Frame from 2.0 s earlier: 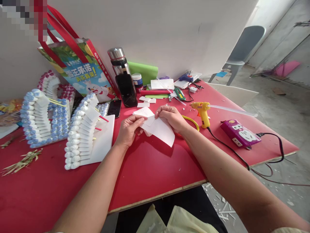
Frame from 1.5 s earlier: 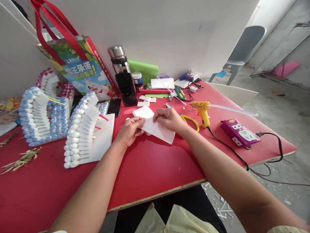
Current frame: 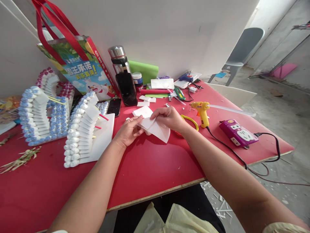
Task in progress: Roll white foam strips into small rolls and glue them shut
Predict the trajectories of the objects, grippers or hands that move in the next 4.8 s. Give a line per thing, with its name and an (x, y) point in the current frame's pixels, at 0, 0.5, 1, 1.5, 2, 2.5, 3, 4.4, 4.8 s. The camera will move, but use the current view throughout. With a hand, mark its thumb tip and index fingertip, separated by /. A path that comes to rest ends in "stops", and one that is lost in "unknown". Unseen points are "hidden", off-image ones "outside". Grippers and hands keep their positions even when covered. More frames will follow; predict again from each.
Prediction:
thin white sheet: (156, 128) (156, 128) (160, 131) (155, 123) (152, 121) (160, 132) (165, 137) (170, 135) (171, 134)
left hand: (144, 116)/(145, 121) (145, 119)/(143, 118) (146, 119)/(144, 120) (139, 117)/(141, 113) (136, 120)/(136, 120) (142, 122)/(143, 124) (146, 126)/(146, 127) (149, 122)/(148, 120) (150, 126)/(150, 118)
right hand: (159, 119)/(152, 120) (159, 118)/(153, 119) (153, 124)/(152, 122) (156, 117)/(153, 115) (166, 109)/(161, 109) (155, 108)/(153, 116) (145, 126)/(147, 134) (150, 121)/(154, 125) (151, 121)/(155, 124)

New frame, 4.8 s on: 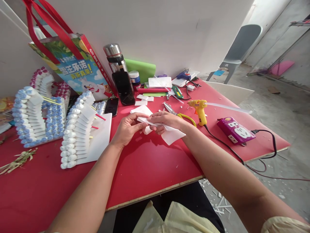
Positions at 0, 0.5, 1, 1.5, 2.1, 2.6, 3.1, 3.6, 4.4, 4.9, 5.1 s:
thin white sheet: (168, 133) (166, 135) (167, 135) (167, 136) (171, 135) (168, 137) (171, 139) stops
left hand: (148, 125)/(147, 117) (146, 123)/(143, 122) (146, 121)/(144, 120) (146, 123)/(144, 121) (148, 124)/(145, 125) (143, 115)/(143, 119) (146, 122)/(146, 131) (145, 125)/(141, 132) (147, 125)/(145, 131) (146, 123)/(141, 131) (148, 123)/(142, 131)
right hand: (148, 120)/(152, 124) (145, 122)/(149, 127) (146, 120)/(150, 126) (146, 121)/(151, 124) (148, 124)/(150, 129) (149, 119)/(150, 122) (148, 125)/(148, 126) (149, 127)/(149, 127) (149, 126)/(153, 130) (148, 124)/(151, 129) (150, 123)/(154, 128)

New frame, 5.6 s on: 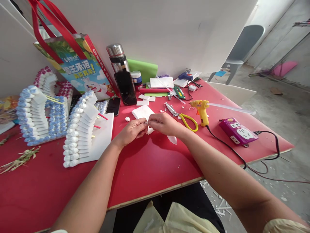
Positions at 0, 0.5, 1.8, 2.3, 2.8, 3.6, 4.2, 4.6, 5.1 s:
thin white sheet: (172, 139) (169, 136) (166, 136) (166, 134) (162, 139) (160, 138) (161, 137) (156, 129) (158, 136)
left hand: (148, 124)/(144, 131) (149, 125)/(147, 129) (149, 121)/(146, 128) (149, 121)/(147, 127) (147, 122)/(145, 128) (149, 119)/(153, 117) (148, 119)/(150, 118) stops
right hand: (151, 124)/(154, 128) (152, 122)/(156, 124) (151, 122)/(153, 125) (151, 120)/(153, 121) (152, 122)/(153, 125) (152, 119)/(153, 123) (150, 120)/(152, 121) (151, 120)/(152, 119) (150, 115)/(148, 119)

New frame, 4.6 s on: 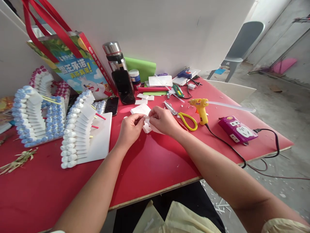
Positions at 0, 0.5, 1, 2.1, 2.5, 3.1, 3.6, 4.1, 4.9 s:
thin white sheet: (155, 129) (157, 135) (162, 134) (149, 125) (149, 127) (159, 132) (162, 137) (156, 136) (160, 134)

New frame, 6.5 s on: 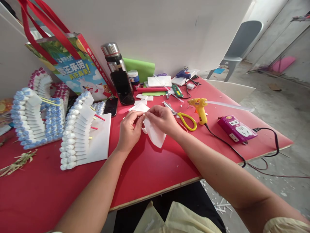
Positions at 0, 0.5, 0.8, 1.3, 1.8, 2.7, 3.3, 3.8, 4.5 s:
thin white sheet: (155, 133) (156, 128) (154, 127) (151, 132) (158, 136) (154, 131) (149, 126) (146, 127) (149, 127)
right hand: (147, 113)/(150, 117) (145, 117)/(148, 121) (146, 113)/(152, 118) (143, 119)/(148, 122) (149, 119)/(151, 121) (145, 116)/(144, 120) (144, 117)/(148, 124) (148, 120)/(148, 124) (146, 119)/(147, 121)

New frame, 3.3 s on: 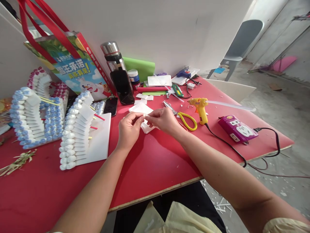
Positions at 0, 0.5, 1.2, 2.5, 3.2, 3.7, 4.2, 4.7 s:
thin white sheet: (149, 126) (147, 126) (149, 126) (147, 124) (150, 127) (147, 121) (150, 117) (150, 116)
left hand: (144, 117)/(146, 117) (144, 118)/(147, 118) (147, 119)/(147, 117) (147, 119)/(147, 119) (147, 119)/(148, 118) (148, 121)/(145, 118) (144, 116)/(142, 116) (139, 115)/(137, 116)
right hand: (144, 117)/(148, 124) (149, 120)/(148, 124) (146, 119)/(147, 121) (149, 119)/(149, 123) (147, 119)/(149, 122) (148, 121)/(149, 124) (146, 122)/(147, 115) (160, 108)/(157, 108)

